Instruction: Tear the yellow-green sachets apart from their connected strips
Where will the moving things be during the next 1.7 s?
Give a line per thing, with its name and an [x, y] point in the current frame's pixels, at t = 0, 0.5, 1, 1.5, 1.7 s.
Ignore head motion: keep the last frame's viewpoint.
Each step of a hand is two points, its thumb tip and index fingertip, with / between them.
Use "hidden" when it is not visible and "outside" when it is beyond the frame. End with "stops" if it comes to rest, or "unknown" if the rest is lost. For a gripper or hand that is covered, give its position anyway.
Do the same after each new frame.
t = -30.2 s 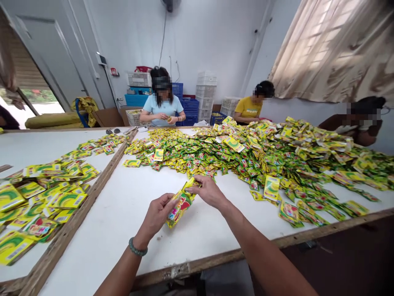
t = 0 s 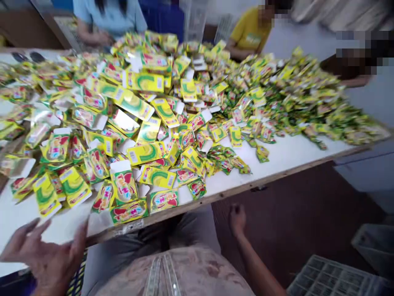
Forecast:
yellow candy box with open white flap: [164, 200] [164, 200] [158, 189] [170, 205] [162, 206]
yellow-green sachet strip: hidden hidden [222, 172] [206, 191] [196, 194]
left hand: [94, 224]/[72, 208] [164, 203]/[163, 191] [161, 195]/[158, 186] [170, 206]/[170, 190] [162, 207]/[165, 192]
right hand: [238, 196]/[238, 197] [208, 172]/[209, 167] [218, 176]/[220, 172] [205, 190]/[207, 178] [195, 192]/[196, 181]

